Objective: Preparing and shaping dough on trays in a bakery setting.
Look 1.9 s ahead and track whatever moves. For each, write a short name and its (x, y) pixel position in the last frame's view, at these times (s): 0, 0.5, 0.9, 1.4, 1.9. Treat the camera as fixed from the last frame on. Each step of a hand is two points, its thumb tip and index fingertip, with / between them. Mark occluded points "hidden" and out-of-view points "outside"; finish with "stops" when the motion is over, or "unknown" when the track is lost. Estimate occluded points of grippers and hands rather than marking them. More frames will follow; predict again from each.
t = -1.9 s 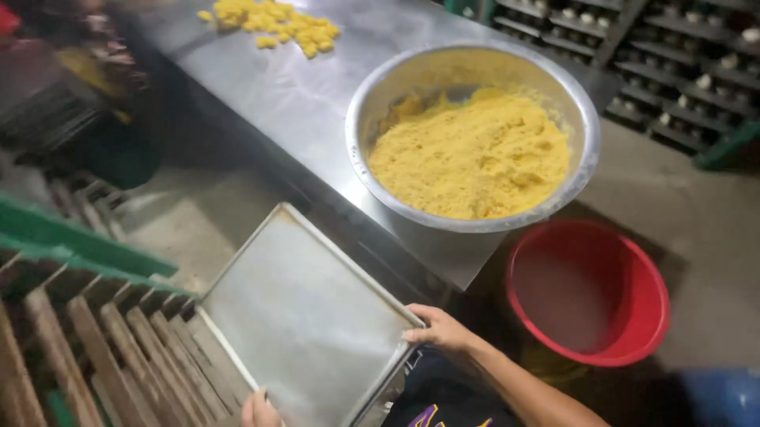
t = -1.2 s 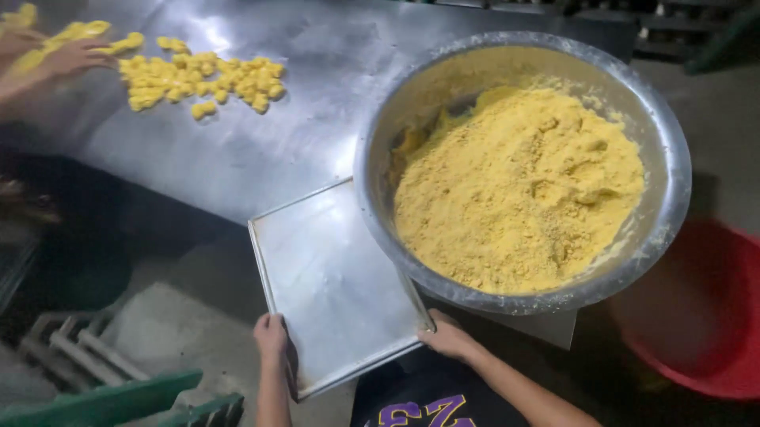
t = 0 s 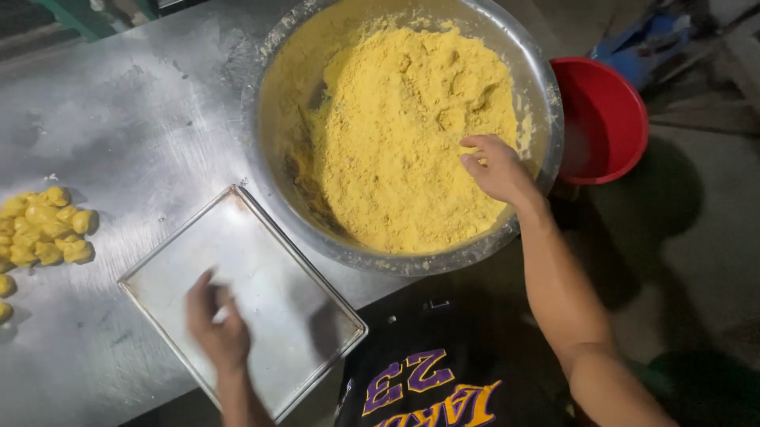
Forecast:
left hand: (225, 290)/(212, 272) (335, 156)/(337, 154) (327, 163)/(322, 164) (364, 126)/(364, 122) (381, 136)/(388, 134)
right hand: (468, 154)/(468, 139) (562, 153)/(554, 140) (500, 78)/(495, 67) (396, 55)/(387, 36) (407, 137)/(404, 117)

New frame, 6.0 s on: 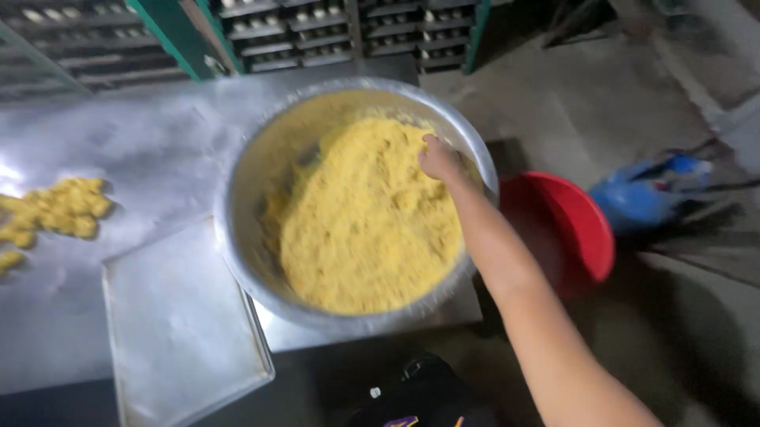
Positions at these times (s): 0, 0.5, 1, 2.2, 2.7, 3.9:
crumb-coated dough ball: hidden hidden hidden (369, 218) (386, 223) (400, 250)
crumb-coated dough ball: hidden hidden (363, 178) (386, 219) (406, 223) (429, 229)
right hand: (421, 150)/(426, 134) (364, 148)/(379, 133) (357, 181)/(363, 171) (383, 236)/(388, 208) (401, 236)/(406, 213) (419, 237)/(417, 217)

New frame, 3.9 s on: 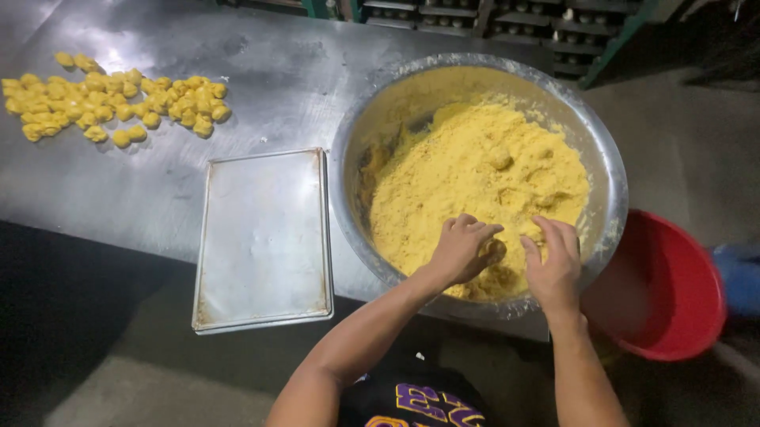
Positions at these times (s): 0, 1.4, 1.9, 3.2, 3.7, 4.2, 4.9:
metal baking tray: (264, 240) (264, 240) (264, 240) (280, 231) (274, 232) stops
crumb-coated dough ball: (489, 247) (377, 199) (220, 167) (244, 167) stops
crumb-coated dough ball: (534, 237) (474, 208) (262, 168) (275, 165) stops
crumb-coated dough ball: hidden hidden hidden hidden hidden (482, 161) (491, 208)
left hand: (498, 252)/(501, 229) (378, 208)/(375, 183) (226, 168)/(213, 161) (220, 227)/(214, 231) unknown
right hand: (522, 242)/(530, 220) (458, 208)/(468, 194) (249, 166)/(257, 154) (306, 236)/(314, 218) (522, 145)/(538, 133) (476, 157)/(479, 150) (478, 213)/(489, 198)

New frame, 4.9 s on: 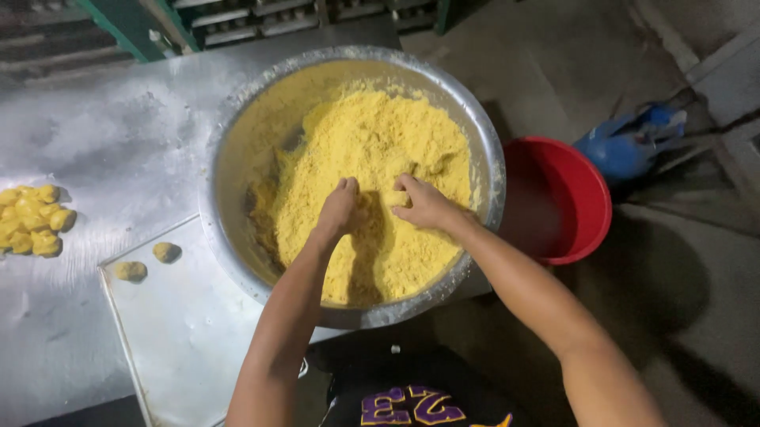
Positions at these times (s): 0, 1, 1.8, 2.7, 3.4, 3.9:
crumb-coated dough ball: hidden (358, 188) (366, 197) (380, 200) (188, 288) (121, 299)
crumb-coated dough ball: (401, 198) (392, 189) (392, 193) (400, 206) (281, 249) (180, 225)
left hand: (364, 202)/(355, 186) (339, 182)/(357, 192) (377, 211)/(364, 181) (379, 216)/(372, 189) (203, 284)/(187, 272) (129, 291)/(108, 293)
right hand: (392, 209)/(395, 188) (396, 183)/(391, 172) (388, 208)/(392, 179) (396, 222)/(398, 188) (278, 259)/(284, 233) (176, 236)/(180, 218)

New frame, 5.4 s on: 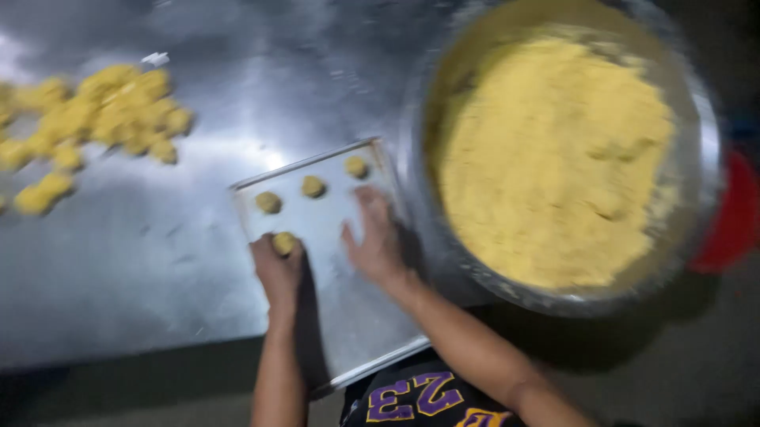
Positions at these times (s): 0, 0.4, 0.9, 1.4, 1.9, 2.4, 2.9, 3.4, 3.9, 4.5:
crumb-coated dough ball: (606, 145) (606, 145) (610, 145) (607, 158) (608, 180) (596, 211) (345, 253) (323, 226) (322, 227) (342, 238)
crumb-coated dough ball: (607, 204) (618, 198) (634, 191) (702, 185) (634, 184) (649, 195) (400, 280) (358, 206) (362, 212) (362, 212)
left hand: (296, 242)/(275, 237) (306, 232)/(269, 232) (621, 170)/(651, 129) (642, 158)/(636, 152) (649, 200)/(635, 164) (623, 225)/(600, 195) (363, 254)/(348, 239) (335, 231)/(315, 221) (344, 230)/(316, 226) (412, 290)/(401, 272)
right hand: (351, 220)/(359, 188) (612, 200)/(628, 176) (673, 202)/(657, 186) (713, 203)/(740, 172) (669, 198)/(678, 177) (660, 202)/(667, 183) (412, 286)/(411, 261) (350, 218)/(359, 193) (409, 256)/(421, 221) (630, 153)/(659, 138)

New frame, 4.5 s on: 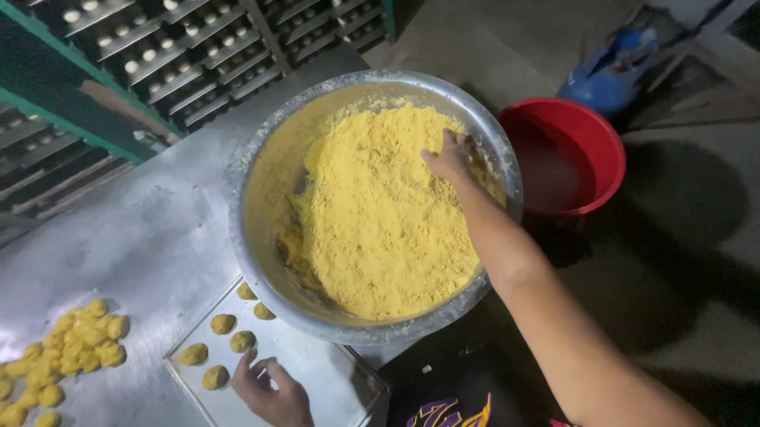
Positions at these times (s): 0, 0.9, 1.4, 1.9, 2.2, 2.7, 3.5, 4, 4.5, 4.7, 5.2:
crumb-coated dough ball: hidden (418, 234) (428, 253) (419, 261) (408, 246) (413, 238) (422, 241) (411, 233) (404, 233) (397, 244) (239, 423)
crumb-coated dough ball: hidden hidden (450, 234) (451, 253) (456, 223) (440, 232) (447, 231) (448, 211) (426, 224) (457, 194) (274, 387)
left hand: (272, 365)/(251, 355) (429, 250)/(409, 215) (435, 257)/(416, 250) (422, 276)/(412, 251) (412, 251)/(407, 241) (415, 246)/(408, 224) (440, 251)/(419, 225) (416, 231)/(406, 214) (418, 234)/(397, 223) (409, 250)/(386, 239) (252, 410)/(236, 407)
right hand: (420, 157)/(440, 133) (430, 239)/(417, 215) (463, 252)/(448, 230) (464, 269)/(442, 250) (453, 245)/(448, 227) (450, 243)/(437, 212) (450, 239)/(438, 210) (435, 220)/(438, 206) (429, 232)/(422, 213) (438, 204)/(444, 191) (273, 391)/(272, 372)

